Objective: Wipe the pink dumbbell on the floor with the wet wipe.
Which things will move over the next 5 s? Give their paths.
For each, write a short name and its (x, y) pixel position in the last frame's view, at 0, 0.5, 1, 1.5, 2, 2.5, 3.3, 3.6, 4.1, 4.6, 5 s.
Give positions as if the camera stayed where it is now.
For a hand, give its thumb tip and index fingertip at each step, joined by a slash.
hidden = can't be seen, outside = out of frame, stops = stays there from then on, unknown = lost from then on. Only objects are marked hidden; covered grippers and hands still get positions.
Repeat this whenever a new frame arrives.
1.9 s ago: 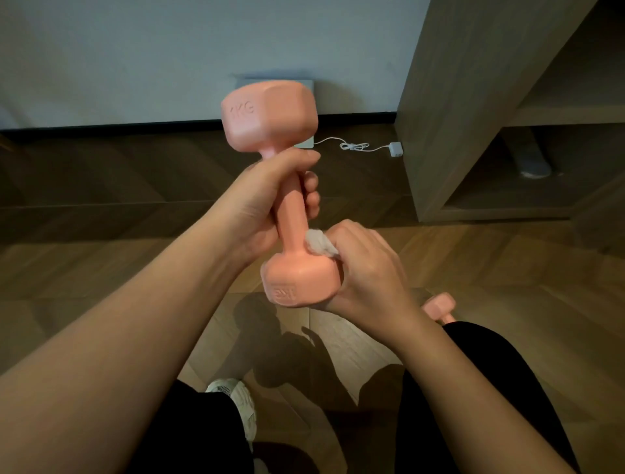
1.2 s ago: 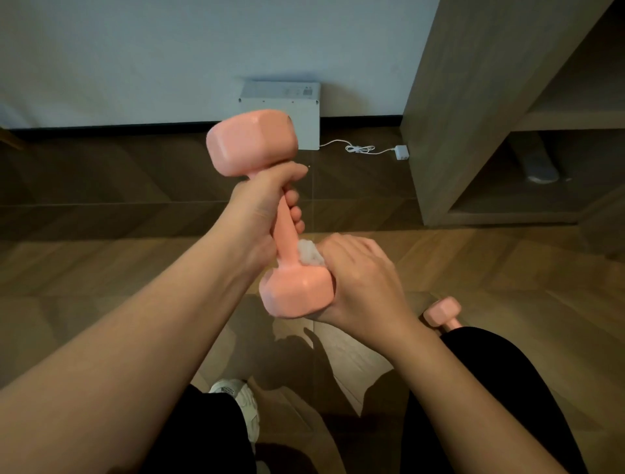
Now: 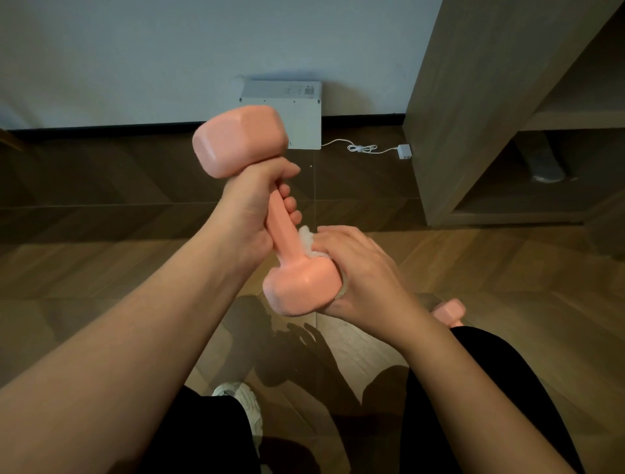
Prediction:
pink 1 kg dumbbell: (275, 211) (279, 220) (288, 217) (282, 215) (287, 214) (295, 211) (290, 211) (291, 211) (272, 211) (300, 243) (293, 247)
white wet wipe: (312, 247) (313, 249) (320, 250) (313, 254) (318, 254) (326, 252) (327, 259) (326, 257) (325, 260) (403, 182) (370, 182)
left hand: (302, 171)/(294, 180) (306, 180)/(296, 183) (317, 171)/(303, 176) (316, 179)/(302, 183) (320, 180)/(312, 190) (324, 186)/(317, 192) (323, 184)/(314, 193) (318, 170)/(315, 185) (300, 168)/(293, 185) (332, 240)/(325, 237) (335, 244)/(327, 248)
right hand: (294, 302)/(300, 245) (299, 303)/(308, 256) (300, 300)/(319, 261) (289, 302)/(312, 262) (298, 302)/(311, 260) (302, 295)/(318, 255) (299, 297)/(317, 255) (302, 299)/(321, 258) (317, 291)/(312, 258) (407, 193)/(402, 170) (390, 204)/(357, 184)

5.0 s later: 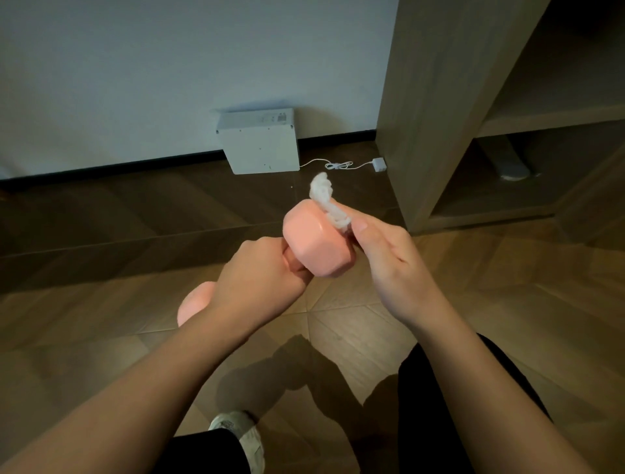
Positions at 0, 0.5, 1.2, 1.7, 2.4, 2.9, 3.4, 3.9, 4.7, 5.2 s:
pink 1 kg dumbbell: (269, 268) (265, 268) (267, 264) (260, 275) (270, 267) (259, 274) (266, 269) (266, 274) (277, 249) (267, 229)
white wet wipe: (329, 201) (314, 210) (334, 205) (308, 210) (337, 206) (319, 215) (341, 222) (330, 221) (338, 242) (335, 224)
left hand: (309, 261)/(300, 265) (304, 254)/(295, 264) (305, 259)/(299, 265) (297, 263)/(289, 267) (310, 259)/(303, 259) (302, 273)/(293, 276) (298, 259)/(291, 260) (305, 279)/(296, 282) (297, 255)/(289, 234) (287, 188)/(288, 201)
right hand: (348, 219)/(319, 203) (340, 225)/(323, 192) (354, 215)/(325, 224) (333, 225)/(314, 200) (355, 224)/(328, 213) (346, 233)/(323, 217) (358, 241)/(333, 226) (355, 231)/(338, 217) (313, 268)/(325, 245) (312, 263)/(325, 224)

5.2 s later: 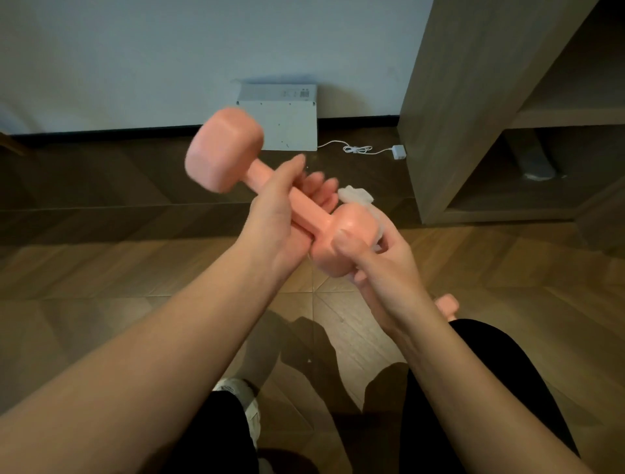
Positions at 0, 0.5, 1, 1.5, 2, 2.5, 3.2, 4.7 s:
pink 1 kg dumbbell: (288, 198) (253, 197) (255, 199) (270, 195) (270, 182) (251, 196) (254, 199) (260, 197)
white wet wipe: (358, 199) (330, 216) (320, 224) (331, 234) (341, 231) (318, 236) (322, 240) (337, 217)
left hand: (313, 158)/(312, 172) (267, 157)/(260, 180) (273, 164)/(265, 182) (291, 162)/(282, 180) (297, 156)/(277, 181) (258, 148)/(251, 170) (266, 150)/(248, 175) (261, 146)/(247, 171)
right hand: (332, 235)/(346, 200) (311, 259)/(319, 204) (307, 263)/(315, 210) (325, 229)/(317, 216) (326, 215)/(291, 219) (316, 217)/(312, 205) (327, 229)/(320, 223) (285, 287)/(332, 194)

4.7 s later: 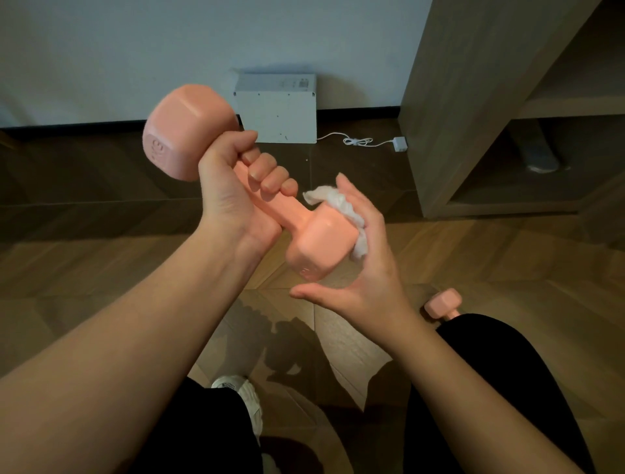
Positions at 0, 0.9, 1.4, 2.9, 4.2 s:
pink 1 kg dumbbell: (262, 191) (244, 191) (256, 195) (266, 186) (253, 189)
white wet wipe: (343, 211) (311, 214) (329, 221) (350, 222) (328, 227)
left hand: (262, 136)/(248, 163) (240, 139)/(236, 160) (260, 146)/(253, 164) (271, 137)/(257, 160) (254, 130)/(252, 155)
right hand: (289, 284)/(338, 187) (292, 264)/(314, 196) (293, 276)/(328, 203) (291, 277)/(343, 195) (292, 274)/(326, 193)

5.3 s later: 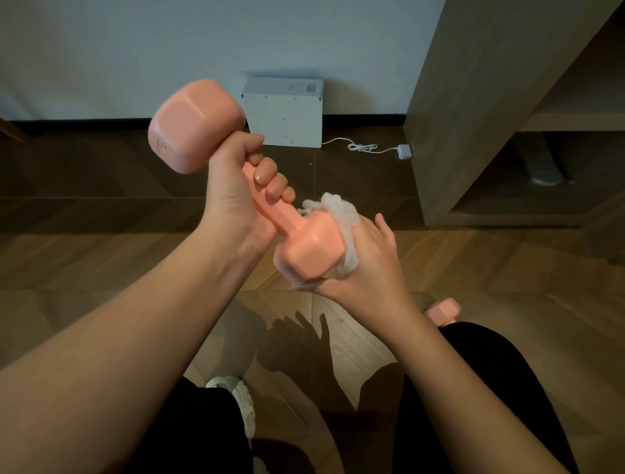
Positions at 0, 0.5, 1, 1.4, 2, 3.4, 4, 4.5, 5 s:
pink 1 kg dumbbell: (258, 190) (271, 191) (254, 197) (257, 189) (267, 181) (260, 181) (261, 178) (277, 187) (282, 186)
white wet wipe: (341, 223) (347, 224) (319, 230) (331, 225) (332, 232) (324, 241) (333, 231) (330, 232) (345, 241)
left hand: (268, 139)/(256, 165) (280, 140)/(283, 153) (258, 149)/(251, 168) (268, 145)/(261, 165) (284, 136)/(273, 159) (285, 142)/(267, 163) (292, 144)/(267, 162) (308, 159)/(279, 174) (312, 159)/(283, 172)
right hand: (286, 273)/(314, 214) (292, 268)/(332, 196) (285, 272)/(323, 199) (305, 240)/(324, 197) (299, 251)/(327, 212) (333, 227)/(327, 210) (301, 252)/(316, 214) (298, 275)/(306, 217) (306, 270)/(320, 219)

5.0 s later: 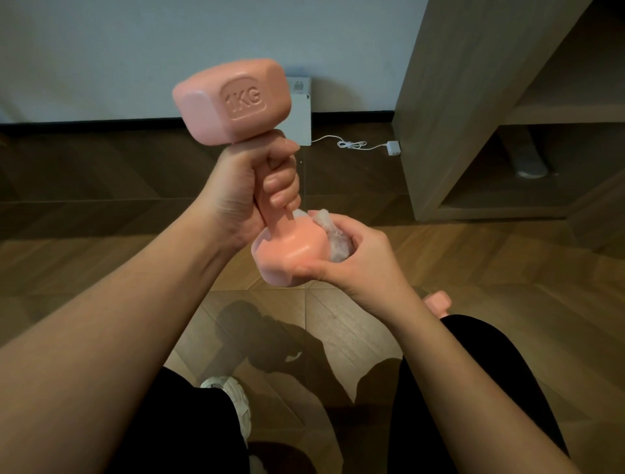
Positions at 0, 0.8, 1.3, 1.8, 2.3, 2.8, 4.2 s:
pink 1 kg dumbbell: (267, 182) (273, 190) (270, 184) (266, 193) (267, 196) (271, 203) (266, 211)
white wet wipe: (333, 236) (325, 242) (321, 243) (321, 249) (319, 242) (316, 253) (304, 250)
left hand: (296, 154)/(267, 167) (304, 164)/(275, 177) (301, 159)/(269, 170) (294, 164)/(274, 175) (297, 166)/(275, 177) (303, 174)/(283, 183) (285, 169)/(282, 180)
right hand: (294, 265)/(308, 215) (291, 286)/(292, 237) (296, 274)/(279, 242) (293, 269)/(293, 224) (297, 268)/(289, 238) (287, 303)/(292, 241) (280, 298)/(284, 246)

